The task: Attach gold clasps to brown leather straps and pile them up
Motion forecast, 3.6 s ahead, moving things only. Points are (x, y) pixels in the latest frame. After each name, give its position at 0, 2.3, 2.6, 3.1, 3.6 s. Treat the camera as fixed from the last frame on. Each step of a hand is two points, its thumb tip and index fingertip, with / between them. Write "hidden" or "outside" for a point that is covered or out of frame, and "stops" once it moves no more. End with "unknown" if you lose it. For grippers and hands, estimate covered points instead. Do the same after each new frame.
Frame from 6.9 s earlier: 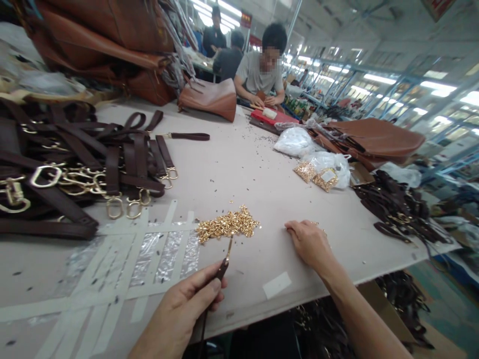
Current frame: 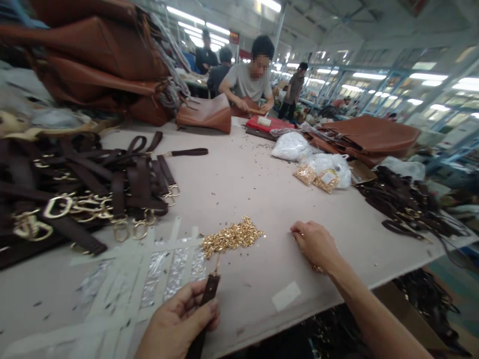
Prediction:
brown leather strap with gold clasp: (76, 235) (88, 248) (83, 252) (115, 253) (138, 332)
left hand: (227, 297)/(220, 289) (79, 252)/(109, 237) (78, 253)/(100, 241) (110, 266)/(134, 247) (149, 327)/(166, 282)

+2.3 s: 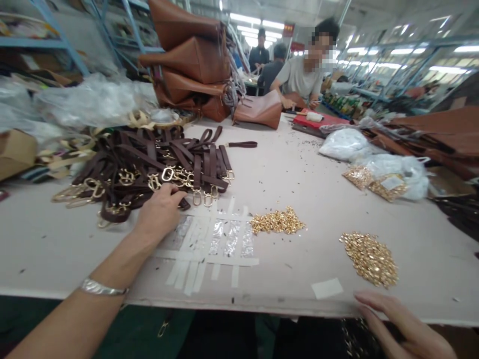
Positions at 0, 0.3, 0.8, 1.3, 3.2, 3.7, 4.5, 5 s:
brown leather strap with gold clasp: (180, 201) (179, 203) (200, 203) (213, 261) (269, 281) (262, 281) (287, 281) (272, 274)
left hand: (175, 203)/(188, 198) (175, 203)/(184, 199) (198, 213)/(209, 206) (219, 261)/(226, 238) unknown

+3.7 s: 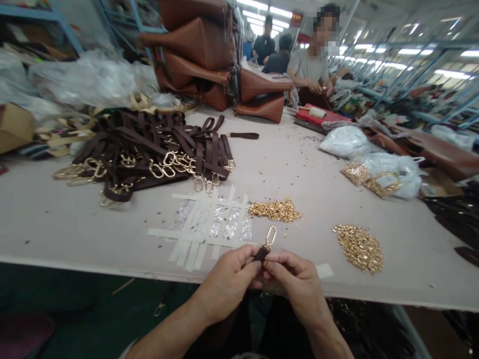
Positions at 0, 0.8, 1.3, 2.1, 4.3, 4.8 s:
brown leather strap with gold clasp: (260, 256) (274, 261) (261, 258) (266, 244) hidden hidden
brown leather strap with gold clasp: (117, 193) (117, 193) (117, 193) (117, 193) (192, 242) (197, 213)
brown leather strap with gold clasp: hidden hidden hidden hidden (159, 207) (209, 236)
left hand: (268, 265)/(272, 267) (277, 266)/(279, 253) (270, 252)/(268, 246) (270, 251)/(273, 249) (190, 237)/(196, 226) (192, 211)/(209, 212)
right hand: (267, 264)/(265, 266) (285, 261)/(291, 262) (339, 229)/(330, 228) (276, 250)/(275, 250) (285, 262)/(278, 254) unknown

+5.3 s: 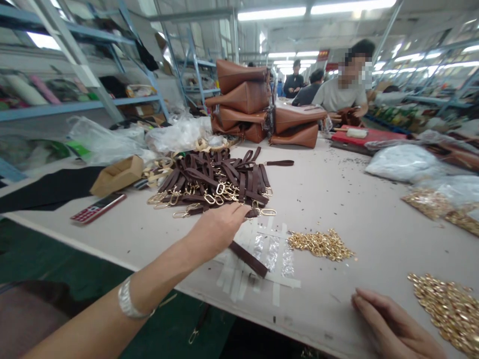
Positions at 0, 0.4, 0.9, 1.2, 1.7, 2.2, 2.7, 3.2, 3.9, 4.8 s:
brown leather strap with gold clasp: (249, 212) (293, 324) (309, 346) (312, 345) (328, 324) (319, 300) (313, 286) (314, 285) (313, 301) hidden
left hand: (238, 219)/(252, 214) (304, 295)/(317, 303) (324, 309)/(333, 303) (325, 312)/(331, 302) (327, 320)/(328, 309) (333, 310)/(323, 296) (323, 297)/(320, 289) (324, 297)/(322, 290) (316, 304)/(328, 304) unknown
right hand: (356, 303)/(356, 297) (338, 312)/(335, 313) (340, 323)/(336, 325) (337, 322)/(333, 323) (335, 319)/(347, 324) (418, 275)/(404, 270) (400, 275)/(399, 273) (330, 295)/(331, 295) (327, 298)/(338, 290) unknown

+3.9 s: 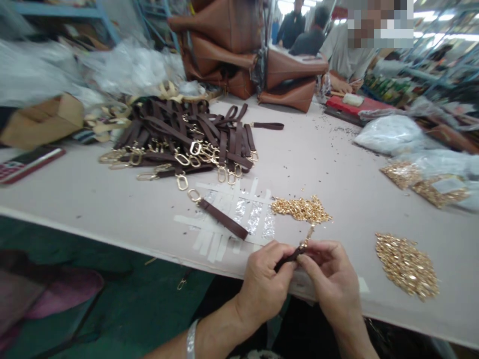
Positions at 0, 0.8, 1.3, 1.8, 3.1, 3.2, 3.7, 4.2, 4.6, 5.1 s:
brown leather strap with gold clasp: (222, 218) hidden hidden (206, 209) (273, 254) (276, 255) (274, 239) (276, 236) (277, 235) (281, 232)

